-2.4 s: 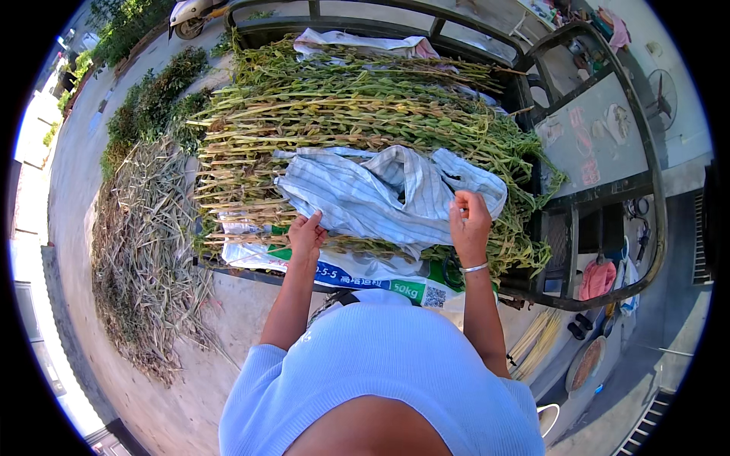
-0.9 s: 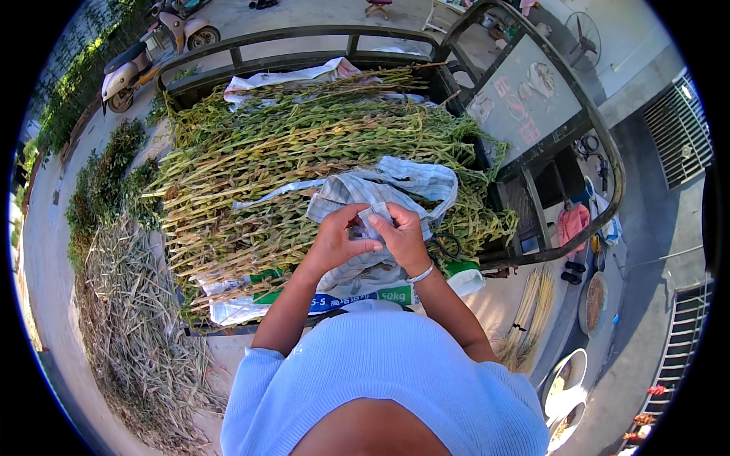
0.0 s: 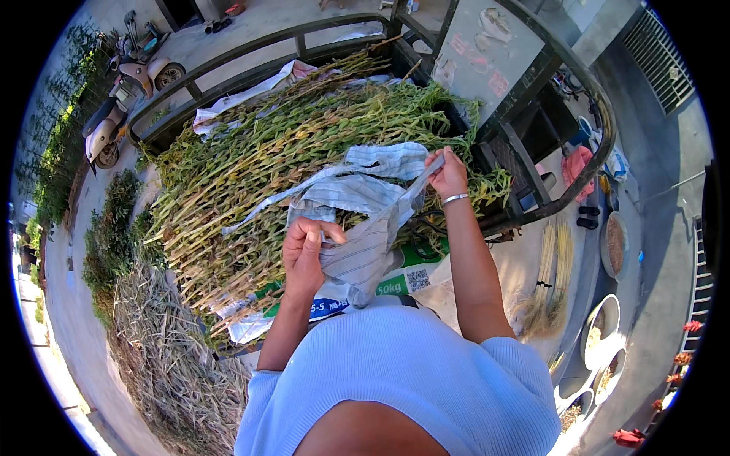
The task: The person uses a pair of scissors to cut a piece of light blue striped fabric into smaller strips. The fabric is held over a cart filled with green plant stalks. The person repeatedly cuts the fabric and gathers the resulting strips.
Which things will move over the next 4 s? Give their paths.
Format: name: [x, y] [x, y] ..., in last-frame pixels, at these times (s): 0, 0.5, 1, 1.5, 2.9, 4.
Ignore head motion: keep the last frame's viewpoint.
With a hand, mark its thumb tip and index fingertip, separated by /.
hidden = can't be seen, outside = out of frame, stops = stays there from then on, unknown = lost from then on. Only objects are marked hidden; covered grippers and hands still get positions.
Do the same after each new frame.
light blue striped fabric: [363, 217] [367, 224] [292, 235] [320, 237] [299, 240] [320, 239]
left hand: [316, 229]/[322, 234] [191, 260]/[200, 269] [177, 224]/[185, 228] [307, 213]/[303, 200] [132, 202]/[133, 211] [337, 231]/[320, 195]
right hand: [447, 144]/[437, 151] [527, 152]/[518, 156] [512, 119]/[502, 137] [313, 202]/[323, 209] [583, 281]/[582, 286] [336, 222]/[340, 213]

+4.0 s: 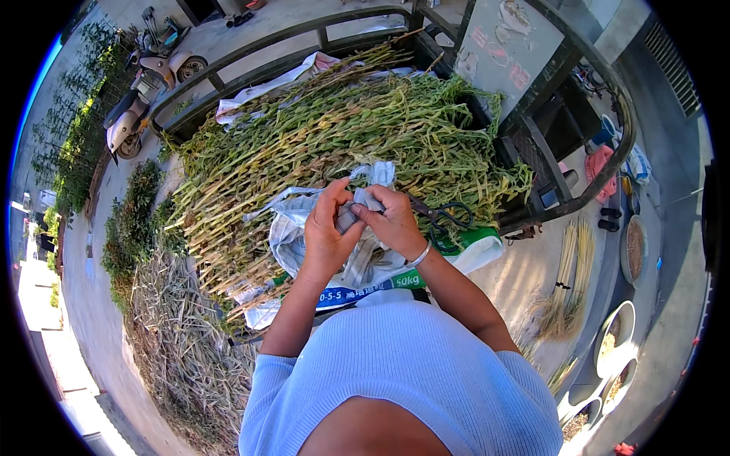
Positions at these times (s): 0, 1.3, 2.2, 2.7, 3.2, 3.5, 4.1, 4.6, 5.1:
light blue striped fabric: [340, 226] [350, 212] [348, 241] [349, 241] [382, 250] [379, 253] [455, 263] [462, 289] [451, 312]
left hand: [358, 218]/[341, 182] [273, 166]/[276, 167] [153, 175]/[155, 177] [126, 232]/[124, 234] [117, 169]/[122, 168] [196, 148]/[185, 138] [514, 259]/[519, 246] [525, 266]/[524, 268] [524, 302]/[520, 308]
right hand: [357, 210]/[361, 201] [459, 148]/[444, 162] [626, 264]/[623, 268] [627, 254]/[630, 260] [655, 181]/[648, 185] [667, 183]/[659, 189] [698, 228]/[686, 232] [642, 236]/[637, 236] [597, 244]/[598, 243]

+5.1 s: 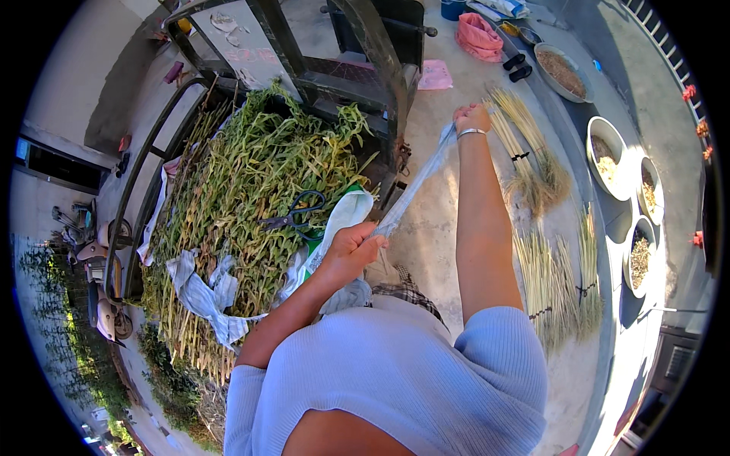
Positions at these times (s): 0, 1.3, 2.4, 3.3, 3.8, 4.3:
light blue striped fabric: [342, 291] [305, 280] [222, 290] [229, 275] [228, 273] [240, 267]
dark-handled scissors: [293, 218] [293, 218] [293, 218] [314, 209] [330, 191] [293, 177]
left hand: [382, 241]/[385, 248] [301, 269]/[299, 263] [246, 324]/[256, 311] [243, 312]/[253, 309] [251, 279]/[261, 281] [273, 261]/[280, 264]
right hand: [475, 104]/[474, 103] [317, 267]/[313, 261] [257, 335]/[251, 328] [320, 223]/[308, 204] [341, 202]/[318, 180] [299, 176]/[275, 166]

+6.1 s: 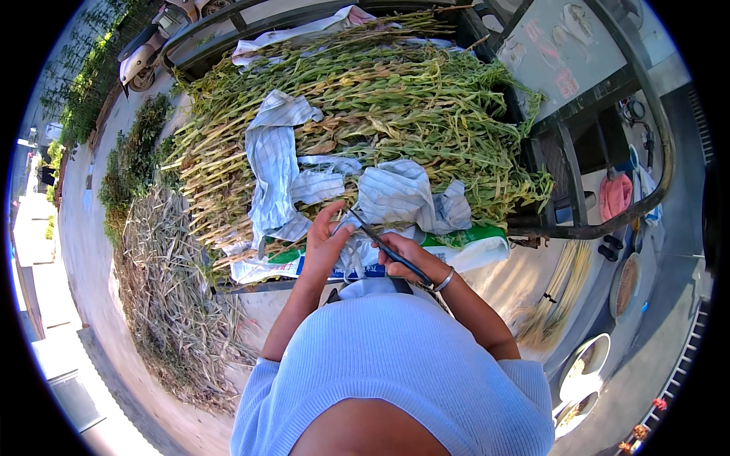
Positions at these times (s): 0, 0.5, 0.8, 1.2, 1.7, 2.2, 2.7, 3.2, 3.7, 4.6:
light blue striped fabric: [336, 192] [327, 191] [328, 189] [334, 190] [321, 187] [289, 196] [300, 199] [286, 200] [277, 196] [277, 188]
dark-handled scissors: [387, 249] [386, 246] [390, 246] [444, 211] [425, 197] [430, 161] [440, 182] stops
left hand: [351, 226]/[346, 204] [359, 224]/[359, 231] [357, 225]/[348, 224] [361, 236]/[363, 226] [324, 254]/[293, 200] [208, 242]/[240, 228] [298, 243]/[299, 222] [301, 253]/[295, 236] [263, 230]/[265, 219] [277, 224]/[286, 220]
right hand: [388, 273]/[375, 248] [407, 281]/[376, 245] [407, 285]/[383, 246] [429, 240]/[428, 208] [416, 211]/[426, 189] [423, 187]/[428, 168] [332, 249]/[323, 240] [320, 223]/[316, 203] [311, 244]/[306, 236] [299, 216]/[296, 213]

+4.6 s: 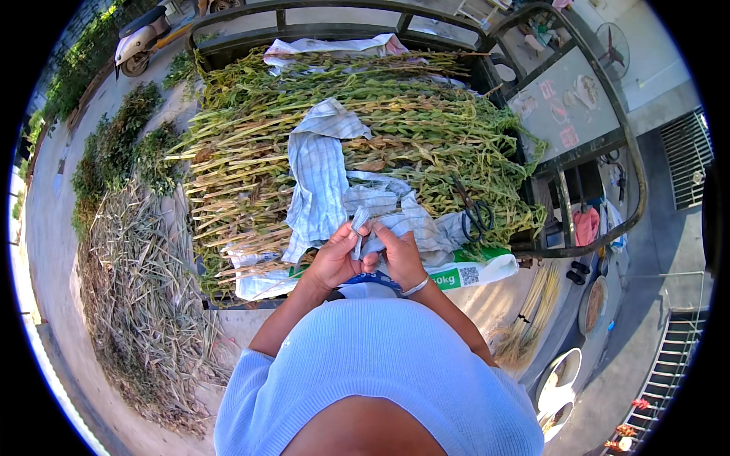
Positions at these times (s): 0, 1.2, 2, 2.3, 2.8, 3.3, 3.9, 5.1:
light blue striped fabric: [354, 196] [359, 205] [372, 205] [367, 199] [382, 214] [385, 223] [386, 224] [417, 219]
left hand: [352, 232]/[363, 229] [298, 212]/[300, 212] [343, 131]/[343, 124] [335, 127]/[331, 123] [349, 200]/[350, 193] [375, 212]/[388, 210] [398, 225]/[403, 224] [419, 216]/[421, 211]
right hand: [376, 226]/[369, 223] [483, 246]/[487, 244] [504, 263]/[500, 260] [490, 241]/[488, 238] [427, 198]/[401, 199] [406, 219]/[415, 226] [406, 224]/[408, 212] [425, 222]/[428, 212]

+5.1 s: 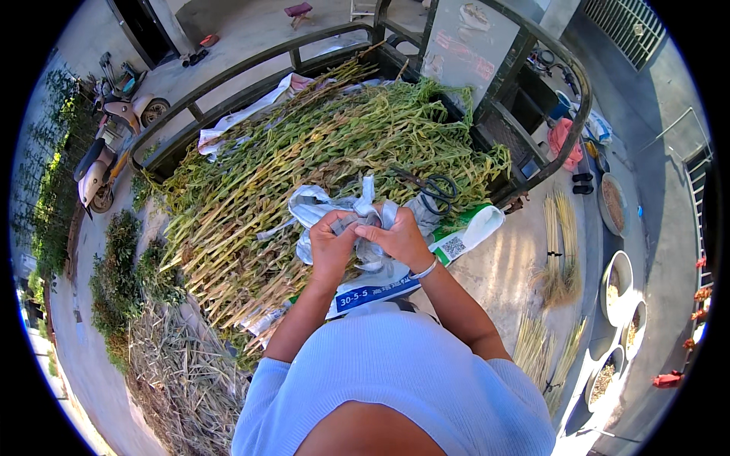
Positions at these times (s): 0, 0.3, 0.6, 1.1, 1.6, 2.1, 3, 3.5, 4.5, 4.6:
light blue striped fabric: [359, 226] [344, 227] [349, 232] [371, 237] [363, 232] [353, 236] [449, 229] [434, 219] [397, 221] [387, 218]
left hand: [360, 223]/[360, 217] [349, 222]/[352, 221] [235, 216]/[239, 216] [162, 216]/[170, 210] [366, 224]/[365, 219] [348, 229]/[350, 226] [321, 197]/[327, 209] [376, 239]/[377, 234] [333, 239]/[342, 240] [295, 220]/[321, 222]
right hand: [365, 225]/[366, 214] [364, 212]/[359, 218] [488, 208]/[484, 226] [614, 274]/[608, 276] [367, 218]/[365, 213] [362, 212]/[358, 220] [539, 165]/[533, 187] [509, 16]/[524, 72] [539, 90]/[535, 114] [516, 114]/[513, 137]

